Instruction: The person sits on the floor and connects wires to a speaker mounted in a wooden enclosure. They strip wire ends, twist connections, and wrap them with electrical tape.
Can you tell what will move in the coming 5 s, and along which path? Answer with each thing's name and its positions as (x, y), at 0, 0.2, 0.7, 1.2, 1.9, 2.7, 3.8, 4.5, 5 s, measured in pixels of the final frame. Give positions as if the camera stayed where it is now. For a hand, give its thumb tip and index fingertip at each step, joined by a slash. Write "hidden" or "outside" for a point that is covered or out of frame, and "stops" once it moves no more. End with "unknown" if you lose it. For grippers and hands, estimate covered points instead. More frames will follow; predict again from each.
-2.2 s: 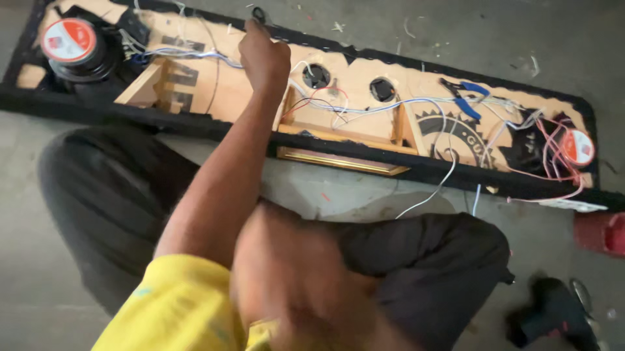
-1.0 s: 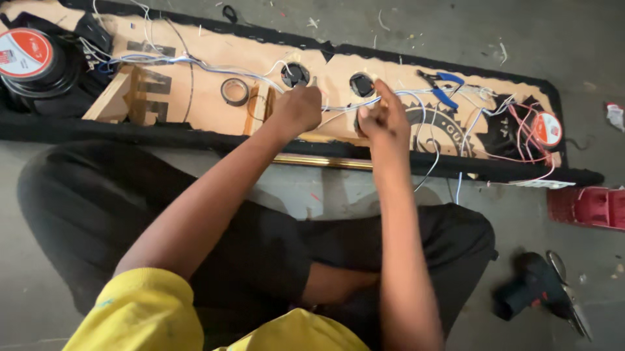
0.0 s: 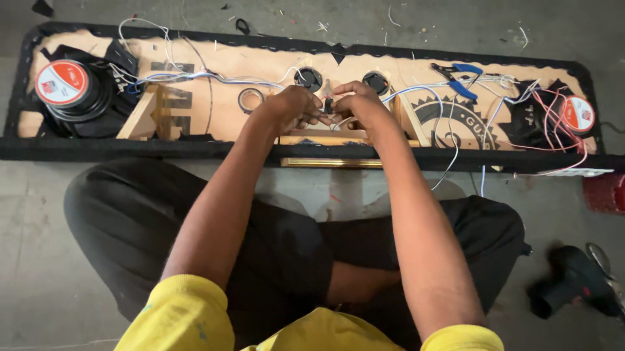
bunch of thin speaker wires: (329, 117) (326, 115) (318, 117) (313, 112) (289, 92) (273, 67) (291, 89) (273, 95) (297, 111)
short strip of black tape: (328, 104) (328, 106) (327, 115) (329, 122) (329, 107) (317, 103) (328, 113) hidden hidden
left hand: (315, 99)/(322, 106) (319, 98)/(322, 102) (323, 114)/(315, 94) (321, 119)/(320, 119) (324, 105)/(320, 103) (309, 91)/(306, 96) (322, 104)/(315, 109) (321, 102)/(317, 103) (320, 115)/(324, 114)
right hand: (337, 107)/(336, 94) (338, 105)/(337, 94) (335, 108)/(337, 90) (330, 123)/(334, 99) (337, 103)/(333, 106) (318, 116)/(323, 96) (333, 113)/(333, 87) (332, 106)/(332, 104) (337, 107)/(334, 115)

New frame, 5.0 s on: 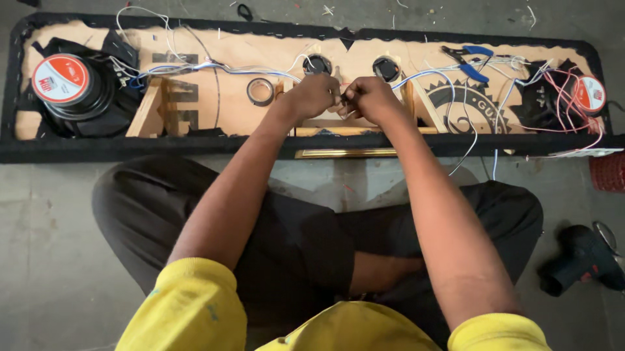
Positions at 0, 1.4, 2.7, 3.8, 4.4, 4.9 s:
black electrical tape roll: (261, 92) (261, 92) (261, 92) (261, 92) (261, 92) (288, 86)
left hand: (331, 99)/(334, 98) (337, 87)/(327, 90) (333, 94)/(332, 94) (344, 83)/(330, 91) (344, 92)/(337, 93) (262, 92)/(260, 81)
right hand: (349, 90)/(346, 99) (345, 112)/(346, 110) (353, 103)/(348, 104) (350, 99)/(347, 102) (346, 101)/(347, 101) (347, 95)/(349, 89)

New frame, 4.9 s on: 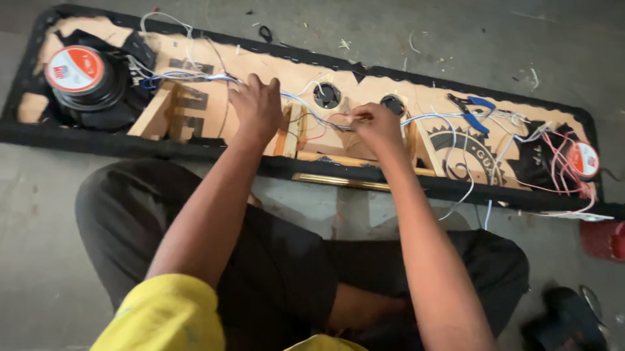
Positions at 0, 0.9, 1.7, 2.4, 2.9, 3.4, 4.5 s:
black electrical tape roll: (294, 102) (356, 102) (349, 110) (315, 72) (300, 57) (321, 47) (274, 128)
bunch of thin speaker wires: (339, 123) (341, 128) (341, 128) (341, 128) (341, 128) hidden (364, 137)
short strip of black tape: hidden hidden hidden (355, 95) (340, 93) hidden (369, 115)
left hand: (272, 104)/(272, 93) (353, 106)/(351, 115) (354, 131)/(353, 100) (342, 87)/(317, 55) (338, 81)/(327, 38) (360, 64)/(335, 64) (352, 118)/(347, 114)
right hand: (351, 120)/(354, 114) (359, 104)/(358, 92) (372, 90)/(371, 89) (392, 86)/(400, 82) (349, 81)/(346, 89) (335, 103)/(334, 104) (368, 113)/(364, 113)

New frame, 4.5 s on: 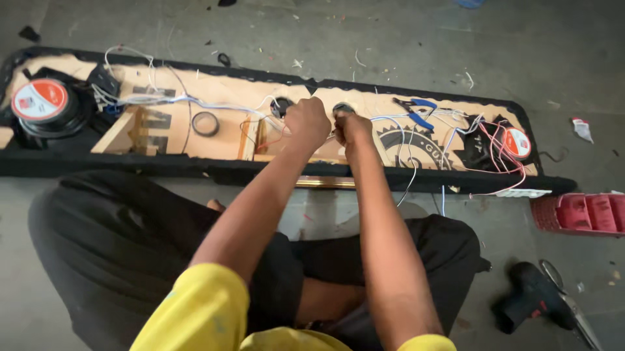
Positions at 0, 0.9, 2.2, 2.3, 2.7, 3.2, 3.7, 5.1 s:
left hand: (319, 119)/(315, 116) (316, 112)/(326, 115) (328, 122)/(326, 108) (323, 123)/(325, 109) (320, 120)/(327, 108) (316, 112)/(323, 106) (317, 123)/(330, 110) (320, 108)/(322, 112)

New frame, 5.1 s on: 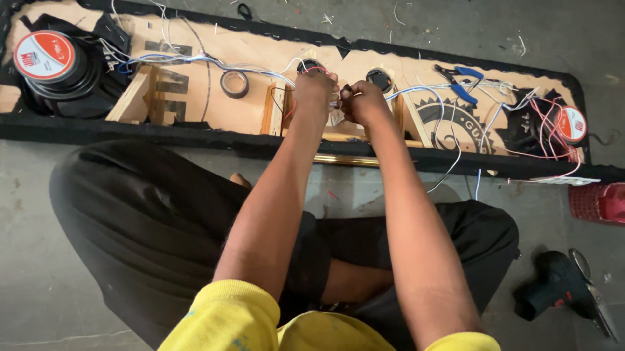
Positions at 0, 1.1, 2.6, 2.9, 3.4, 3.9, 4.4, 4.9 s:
bunch of thin speaker wires: (337, 100) (339, 104) (348, 107) (348, 104) (352, 104) (354, 100) (350, 98) (346, 98)
short strip of black tape: (346, 91) (344, 110) (351, 113) hidden hidden hidden hidden hidden
left hand: (331, 78)/(334, 83) (347, 99)/(339, 104) (344, 103)/(353, 93) (345, 100)/(356, 91) (344, 90)/(360, 84) (349, 95)/(363, 85) (338, 93)/(355, 71) (335, 93)/(348, 67)
right hand: (340, 95)/(345, 96) (349, 104)/(347, 102) (354, 103)/(353, 104) (354, 102)/(357, 100) (358, 99)/(373, 85) (353, 96)/(374, 80) (352, 98)/(352, 90) (352, 99)/(352, 94)

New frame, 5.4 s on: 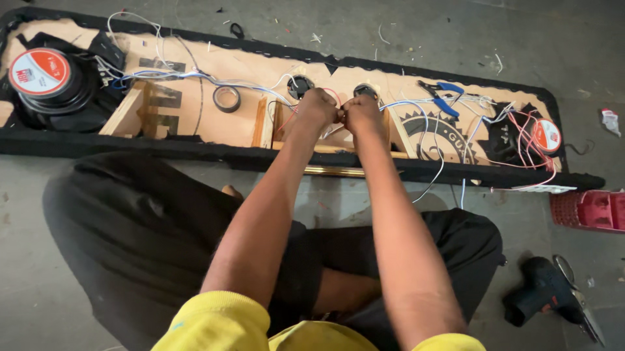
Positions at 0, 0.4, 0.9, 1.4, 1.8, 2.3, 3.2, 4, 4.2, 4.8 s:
bunch of thin speaker wires: (340, 111) (336, 115) (341, 109) (341, 107) (340, 110) (338, 110) (336, 104) (339, 97) (339, 99) (344, 101)
left hand: (336, 111)/(331, 112) (329, 112)/(327, 115) (332, 109)/(345, 96) (333, 105)/(342, 90) (342, 106)/(342, 97) (339, 104)/(344, 100) (330, 100)/(327, 76) (340, 100)/(320, 84) (340, 100)/(317, 84) (336, 101)/(334, 84)
right hand: (351, 108)/(347, 106) (346, 107)/(340, 109) (347, 110)/(345, 105) (349, 104)/(361, 90) (342, 105)/(362, 93) (341, 105)/(359, 91) (339, 109)/(342, 96) (342, 94)/(362, 70) (341, 94)/(362, 77) (343, 92)/(357, 89)

